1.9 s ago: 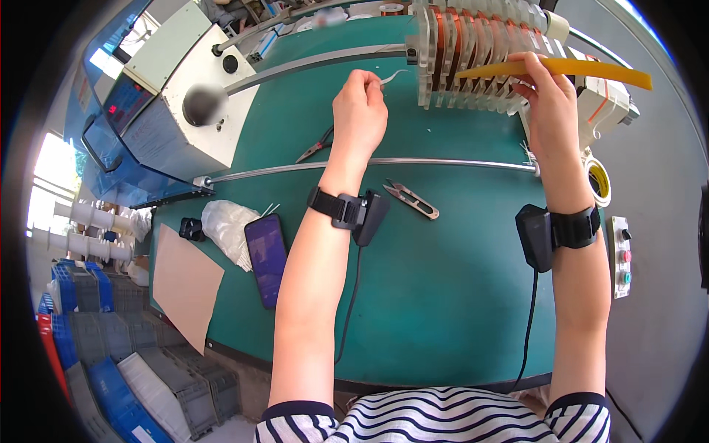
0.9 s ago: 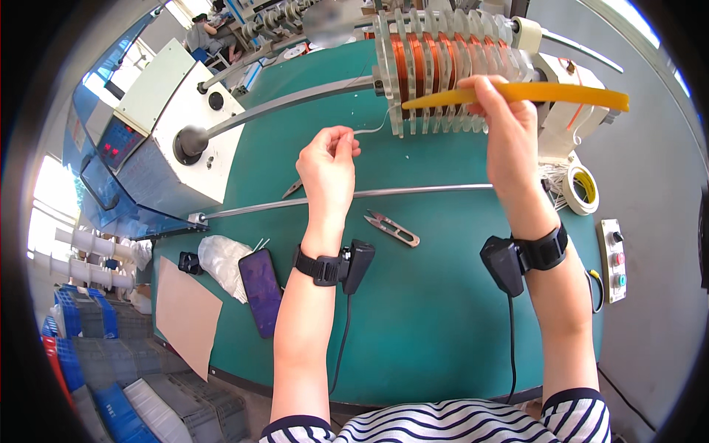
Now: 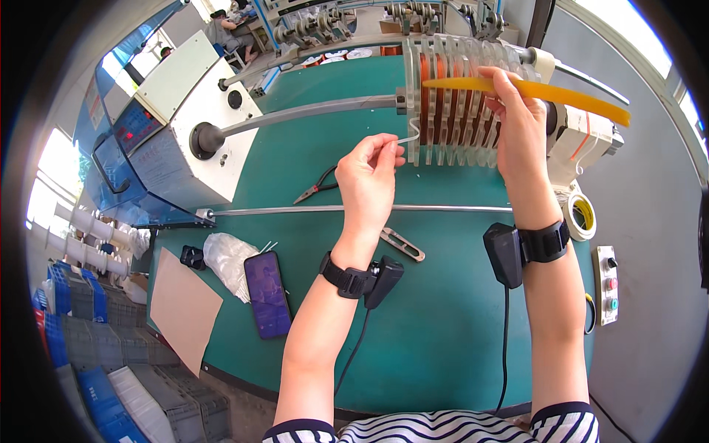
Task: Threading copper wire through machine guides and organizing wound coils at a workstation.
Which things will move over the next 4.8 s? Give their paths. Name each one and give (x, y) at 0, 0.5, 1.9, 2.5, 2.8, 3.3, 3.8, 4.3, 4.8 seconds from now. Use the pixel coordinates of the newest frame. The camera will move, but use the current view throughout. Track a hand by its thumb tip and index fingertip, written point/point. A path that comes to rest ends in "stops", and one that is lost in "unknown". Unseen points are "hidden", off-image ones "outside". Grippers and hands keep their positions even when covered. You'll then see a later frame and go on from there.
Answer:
yellow tapered stick: (532, 90) (495, 202) (499, 202) (556, 222) (563, 220) (540, 211) (547, 217) (536, 213) (531, 206)
white sleeved wire lead: (411, 136) (441, 124) (450, 124) (458, 126) (461, 124) (451, 121) stops
white sleeved wire lead: hidden hidden hidden hidden hidden (548, 138) (502, 129) (499, 128) (492, 128)
left hand: (394, 142)/(398, 139) (474, 140)/(474, 134) (471, 152)/(468, 139) (453, 157)/(445, 133) (457, 158)/(456, 136) (517, 140)/(524, 123) (472, 129)/(463, 137) stops
right hand: (501, 79)/(485, 74) (464, 160)/(461, 149) (467, 156)/(466, 147) (537, 184)/(537, 174) (543, 182)/(543, 173) (534, 172)/(538, 159) (527, 168)/(530, 162) (521, 166)/(524, 158) (507, 163)/(511, 152)

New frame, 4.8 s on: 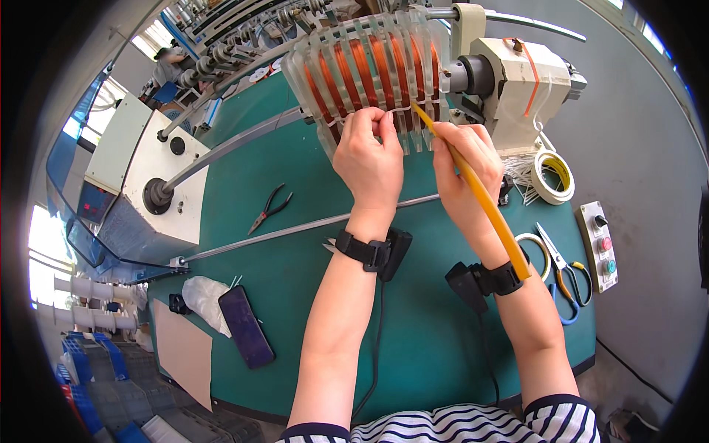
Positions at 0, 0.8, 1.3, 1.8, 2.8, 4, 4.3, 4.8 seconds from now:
yellow tapered stick: (476, 186) (471, 190) (444, 202) (457, 189) (459, 199) (473, 196) (464, 198) (451, 202)
white sleeved wire lead: (337, 121) (337, 121) (343, 118) (351, 118) (348, 120) hidden hidden hidden
left hand: (388, 114)/(383, 120) (380, 117)/(374, 117) (371, 139)/(364, 137) (398, 123)/(400, 123) (381, 136)/(373, 120) (382, 120)/(380, 116) (375, 129)/(373, 123) (385, 147)/(385, 133)
right hand: (438, 142)/(436, 129) (432, 147)/(429, 133) (410, 160)/(406, 148) (406, 146)/(397, 134) (415, 149)/(411, 140) (427, 148)/(426, 139) (423, 148)/(423, 139) (411, 146)/(412, 141)

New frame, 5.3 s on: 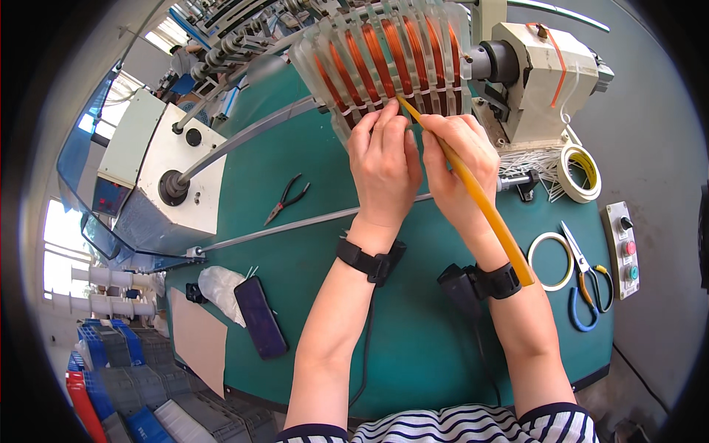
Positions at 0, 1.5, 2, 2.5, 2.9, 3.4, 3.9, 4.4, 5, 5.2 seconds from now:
yellow tapered stick: (472, 186) hidden (465, 299) stops
metal thread snips: (356, 250) (356, 250) (356, 250) (356, 250) (356, 250) (356, 250) (344, 248) (490, 195) (478, 116) (475, 116)
left hand: (407, 136)/(404, 121) (495, 307)/(497, 275) (517, 327)/(526, 316) (349, 321)/(343, 299) (367, 280)/(364, 254) (404, 310)/(399, 294) (376, 263)/(371, 256) (365, 154)/(341, 136) (363, 153)/(347, 133) (363, 153)/(347, 133)
right hand: (427, 135)/(427, 126) (417, 324)/(411, 315) (458, 299)/(455, 286) (216, 309)/(214, 299) (229, 332)/(225, 322) (486, 296)/(482, 278) (379, 250)/(376, 233) (472, 192)/(470, 182) (460, 90)/(454, 109) (459, 90)/(453, 108)

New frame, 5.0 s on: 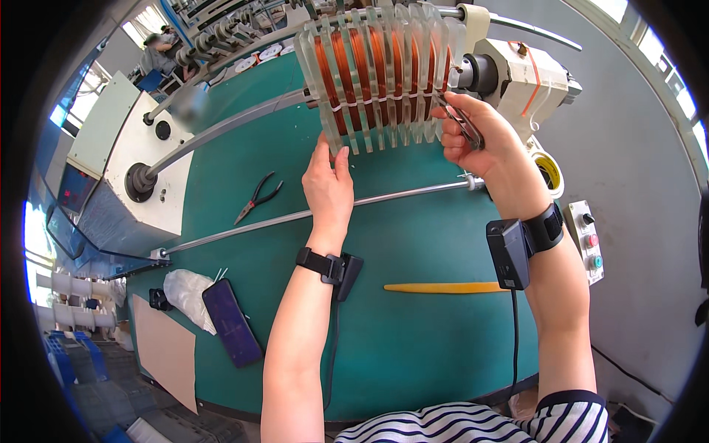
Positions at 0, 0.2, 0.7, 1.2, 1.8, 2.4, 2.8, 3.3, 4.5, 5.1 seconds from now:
metal thread snips: (459, 120) (456, 120) (444, 122) (430, 132) (410, 137) (373, 133) (354, 147) (370, 257) stops
coil winding former on metal shaft: (382, 78) (382, 78) (382, 78) (382, 78) (382, 78) (382, 78) (382, 78) (381, 78) (364, 393) (362, 398)
cylindrical metal collar: (464, 73) (464, 73) (464, 73) (464, 73) (464, 73) (464, 73) (464, 73) (464, 73) (468, 350) (491, 259)
clear plastic divider plate: hidden hidden hidden hidden hidden hidden hidden hidden (462, 336) (448, 321)
clear plastic divider plate: hidden hidden hidden hidden hidden hidden hidden hidden (396, 418) outside
clear plastic divider plate: hidden hidden hidden hidden hidden hidden hidden hidden (376, 424) outside
left hand: (344, 150)/(329, 130) (344, 149)/(329, 130) (345, 149)/(330, 130) (345, 150)/(329, 131) (346, 150)/(330, 130) (348, 151)/(330, 131) (346, 151)/(329, 133) (277, 117)/(271, 98) (293, 376)/(294, 370) (284, 385)/(278, 358)
right hand: (446, 94)/(438, 112) (444, 95)/(437, 110) (431, 99)/(424, 112) (418, 103)/(408, 118) (399, 107)/(392, 123) (374, 108)/(367, 125) (357, 119)/(349, 135) (468, 120)/(469, 89) (460, 362)/(447, 324) (488, 269)/(487, 235)

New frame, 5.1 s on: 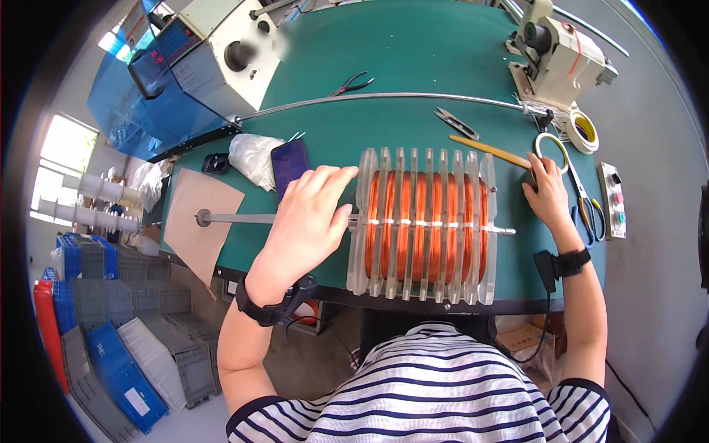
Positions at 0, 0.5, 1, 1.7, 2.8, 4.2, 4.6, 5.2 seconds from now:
coil winding former on metal shaft: (423, 225) (423, 225) (423, 225) (408, 221) (424, 225) (414, 233) (405, 231) (409, 228)
clear plastic divider plate: (490, 229) (494, 227) (508, 220) (539, 257) (539, 257) hidden hidden hidden
clear plastic divider plate: (473, 227) (473, 227) (473, 227) (473, 227) (473, 227) (543, 245) (547, 255) (547, 255)
clear plastic divider plate: (459, 226) (459, 226) (459, 226) (459, 226) (459, 226) (459, 226) (459, 226) (490, 228)
copper wire coil: (482, 227) (482, 227) (488, 219) (498, 207) (506, 257) stops
copper wire coil: (466, 226) (466, 226) (466, 226) (466, 226) (466, 226) (466, 226) (480, 221) (515, 221)
left hand: (347, 208)/(355, 173) (488, 196)/(485, 188) (504, 209)/(501, 201) (485, 249)/(480, 223) (260, 212)/(259, 224) (469, 241)/(463, 215) (470, 241)/(473, 219) (457, 233)/(450, 206)
right hand: (530, 188)/(533, 156) (494, 259)/(503, 226) (499, 258)/(504, 228) (506, 272)/(514, 239) (369, 233)/(375, 198) (567, 252)/(565, 241) (475, 277)/(481, 229) (498, 244)/(508, 220)

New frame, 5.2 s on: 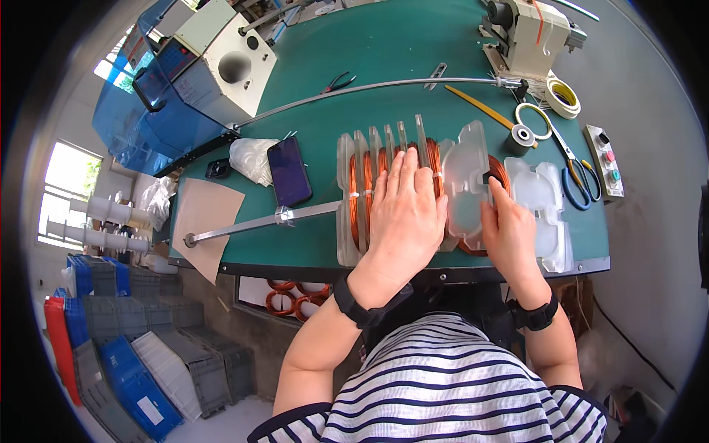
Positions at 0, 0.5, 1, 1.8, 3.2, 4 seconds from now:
coil winding former on metal shaft: (388, 194) (375, 199) (372, 198) (370, 196) (358, 201) (360, 205)
clear plastic divider plate: (468, 186) (529, 197) hidden hidden hidden hidden
clear plastic divider plate: (424, 172) (433, 186) (520, 197) hidden hidden hidden
clear plastic divider plate: hidden (406, 180) (412, 189) (524, 196) hidden hidden
clear plastic divider plate: hidden hidden (396, 182) (399, 179) (517, 195) hidden
clear plastic divider plate: hidden hidden hidden (385, 182) (403, 193) (525, 188)
copper wire coil: hidden hidden hidden (417, 186) (447, 189) hidden
copper wire coil: hidden hidden hidden hidden (383, 200) (420, 199)
left hand: (438, 197)/(428, 173) (434, 196)/(426, 171) (423, 197)/(415, 177) (409, 194)/(405, 180) (371, 206)/(363, 188) (492, 233)/(480, 186)
right hand: (485, 208)/(491, 183) (498, 215)/(503, 192) (525, 212)/(525, 187) (432, 238)/(419, 190) (425, 226)/(421, 178) (534, 213)/(531, 190)

